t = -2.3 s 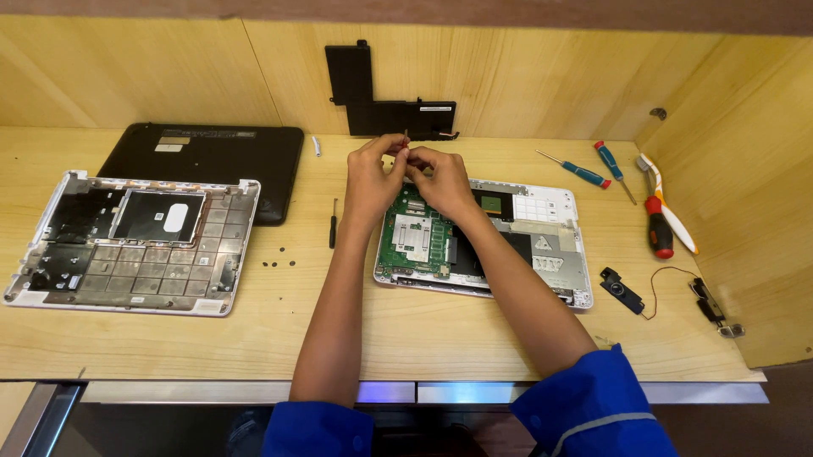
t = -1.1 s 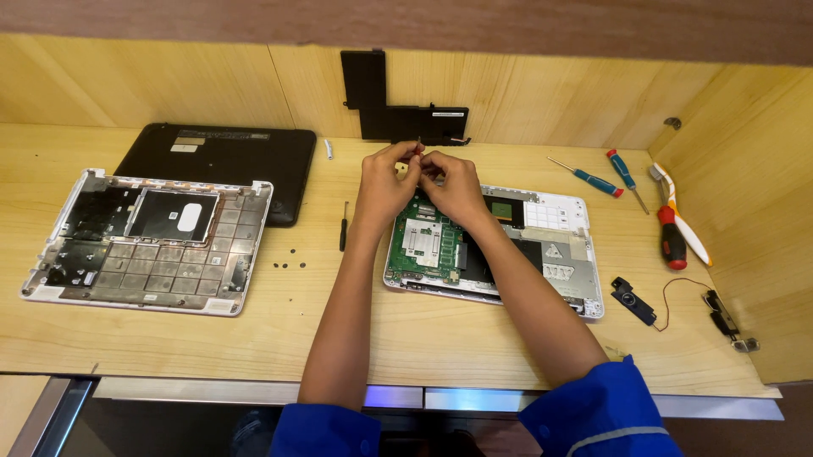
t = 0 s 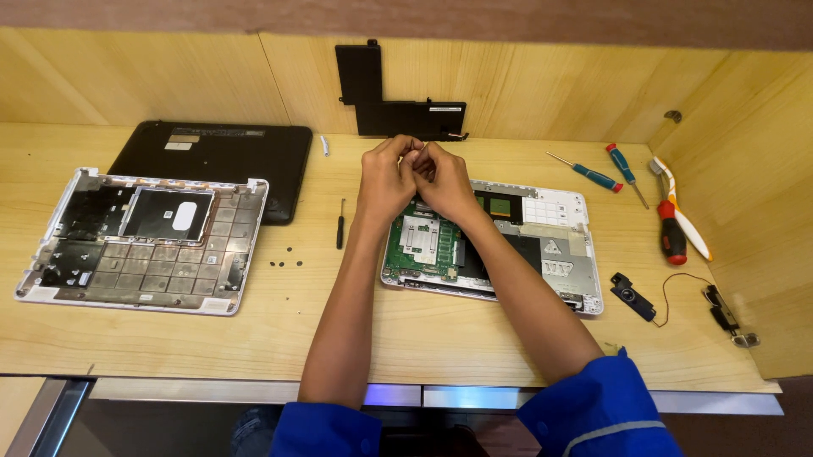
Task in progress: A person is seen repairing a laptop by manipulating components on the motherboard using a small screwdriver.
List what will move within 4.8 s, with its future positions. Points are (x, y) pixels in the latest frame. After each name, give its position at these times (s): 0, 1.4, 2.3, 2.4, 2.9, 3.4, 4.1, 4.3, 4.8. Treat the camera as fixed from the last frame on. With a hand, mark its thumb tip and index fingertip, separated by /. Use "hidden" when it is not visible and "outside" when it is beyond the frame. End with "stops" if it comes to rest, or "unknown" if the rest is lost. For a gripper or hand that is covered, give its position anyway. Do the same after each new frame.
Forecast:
right hand: (409, 172)/(416, 166) (411, 168)/(409, 167) (410, 169)/(407, 167) (411, 168)/(405, 166) (406, 177)/(408, 168) (408, 172)/(415, 175) (412, 170)/(411, 172) (419, 165)/(411, 157) (426, 148)/(417, 131)

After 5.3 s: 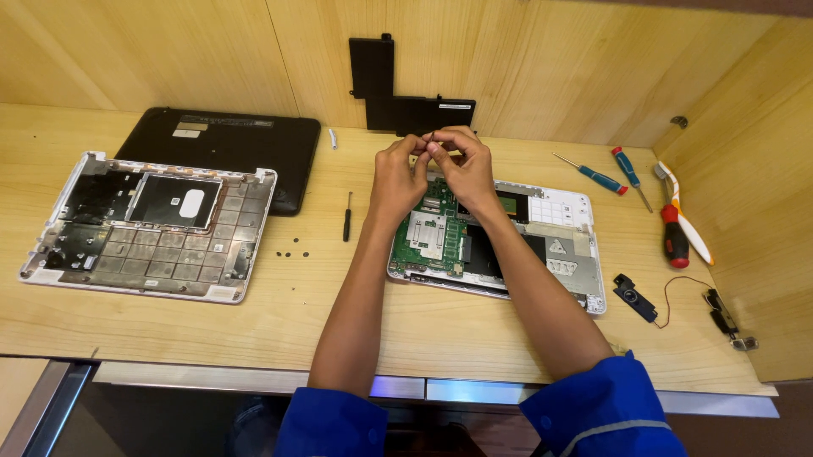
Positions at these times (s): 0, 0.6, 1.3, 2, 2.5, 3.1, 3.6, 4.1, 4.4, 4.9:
small red precision screwdriver: (429, 145) (428, 144) (425, 150) (423, 157) (432, 154) (544, 147) (543, 149) (533, 154) (530, 155) (513, 162)
left hand: (428, 154)/(429, 152) (426, 151)/(433, 158) (420, 161)/(423, 152) (409, 163)/(414, 156) (410, 163)/(416, 159) (420, 175)/(425, 168) (411, 176)/(413, 176) (431, 187)/(433, 182) (431, 186)/(432, 182) (416, 184)/(419, 172)
right hand: (432, 143)/(427, 132) (430, 142)/(427, 139) (423, 148)/(417, 134) (422, 150)/(420, 156) (436, 147)/(431, 147) (550, 135)/(557, 137) (544, 135)/(551, 137) (530, 142)/(538, 142) (528, 142)/(536, 142) (505, 152)/(515, 150)

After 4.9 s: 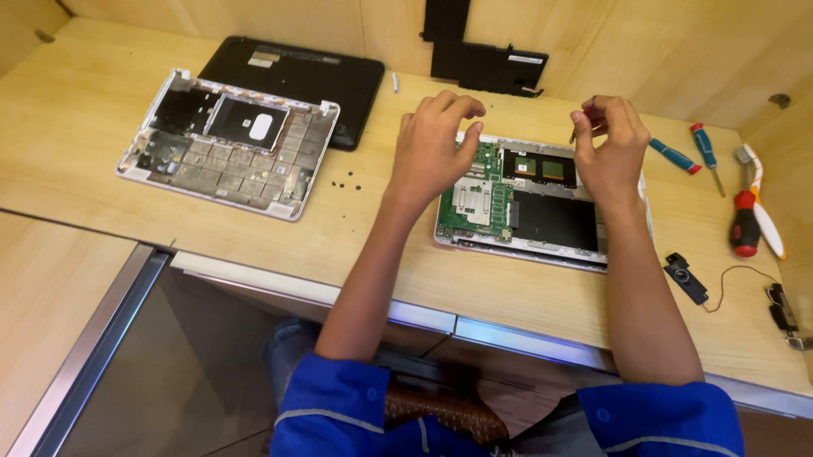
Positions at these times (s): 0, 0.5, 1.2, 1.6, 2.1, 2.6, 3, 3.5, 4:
small red precision screwdriver: (582, 122) (564, 130) (565, 130) (565, 128) (565, 127) (561, 130) (557, 131) (558, 132) (571, 125)
small black screw: (358, 187) (358, 187) (358, 187) (357, 184) (356, 181) (355, 177) (353, 189) (350, 202) (350, 202)
left hand: (477, 129)/(482, 118) (329, 219)/(333, 216) (342, 206)/(340, 203) (356, 187)/(355, 187) (414, 149)/(413, 153) (348, 180)/(345, 175) (344, 197)/(348, 194) (341, 194)/(342, 192) (457, 161)/(454, 157)
right hand: (575, 110)/(586, 109) (563, 117)/(570, 117) (563, 118)/(571, 117) (562, 117)/(573, 115) (564, 116)/(573, 115) (560, 119)/(569, 117) (555, 122)/(564, 121) (557, 123)/(565, 122) (567, 118)/(573, 115)

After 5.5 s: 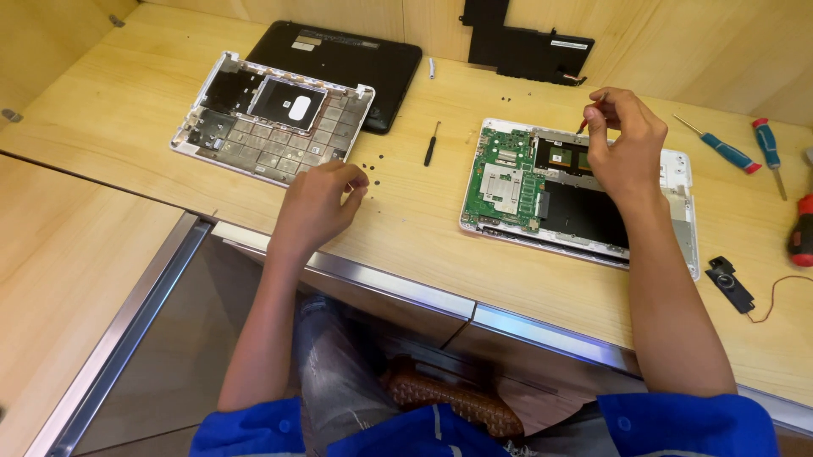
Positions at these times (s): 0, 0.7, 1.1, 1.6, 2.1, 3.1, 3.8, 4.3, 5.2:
small red precision screwdriver: (589, 116) (589, 116) (593, 117) (612, 95) (581, 102) (583, 98) (582, 98) (577, 102) (557, 102)
left hand: (358, 194)/(361, 191) (376, 215)/(376, 212) (420, 175)/(418, 176) (541, 100)/(544, 100) (537, 101)/(535, 99) (531, 103)/(528, 96) (531, 106)/(529, 99) (530, 113)/(530, 105) (518, 143)/(519, 137)
right hand: (589, 106)/(592, 101) (590, 107)/(593, 103) (595, 105)/(599, 100) (627, 87)/(631, 90) (587, 94)/(593, 96) (590, 91)/(596, 92) (589, 95)/(594, 94) (578, 99)/(581, 97) (555, 91)/(558, 86)

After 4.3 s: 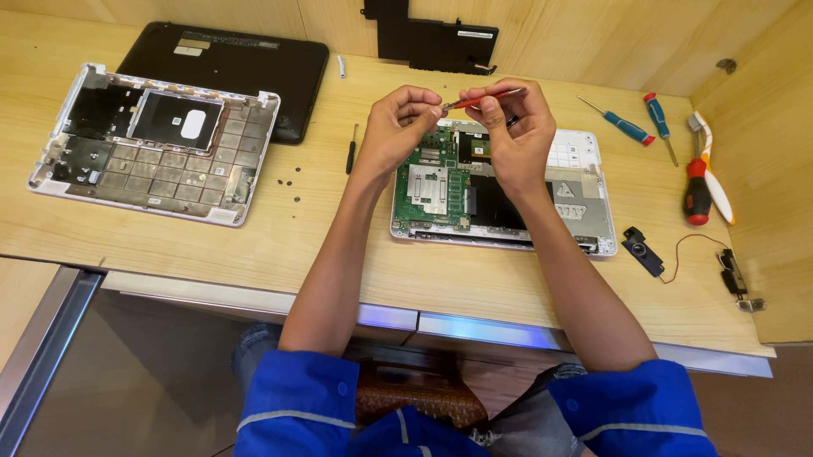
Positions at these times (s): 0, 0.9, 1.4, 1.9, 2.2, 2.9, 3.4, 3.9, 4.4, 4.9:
small red precision screwdriver: (483, 99) (468, 96) (465, 101) (457, 95) (462, 88) (463, 87) (457, 90) (456, 90) (461, 88) (467, 90)
left hand: (442, 110)/(441, 102) (437, 139)/(437, 133) (434, 139)/(434, 134) (440, 112)/(442, 101) (468, 87)/(464, 80) (466, 87)/(466, 75) (455, 91)/(462, 78) (460, 87)/(462, 77) (462, 86)/(464, 79) (472, 90)/(473, 82)
right hand: (483, 96)/(486, 93) (464, 85)/(467, 79) (463, 88)/(466, 83) (441, 95)/(456, 94) (457, 94)/(462, 95) (451, 101)/(457, 96) (457, 107)/(448, 110) (460, 106)/(449, 109) (461, 106)/(452, 108) (460, 113)/(455, 113)

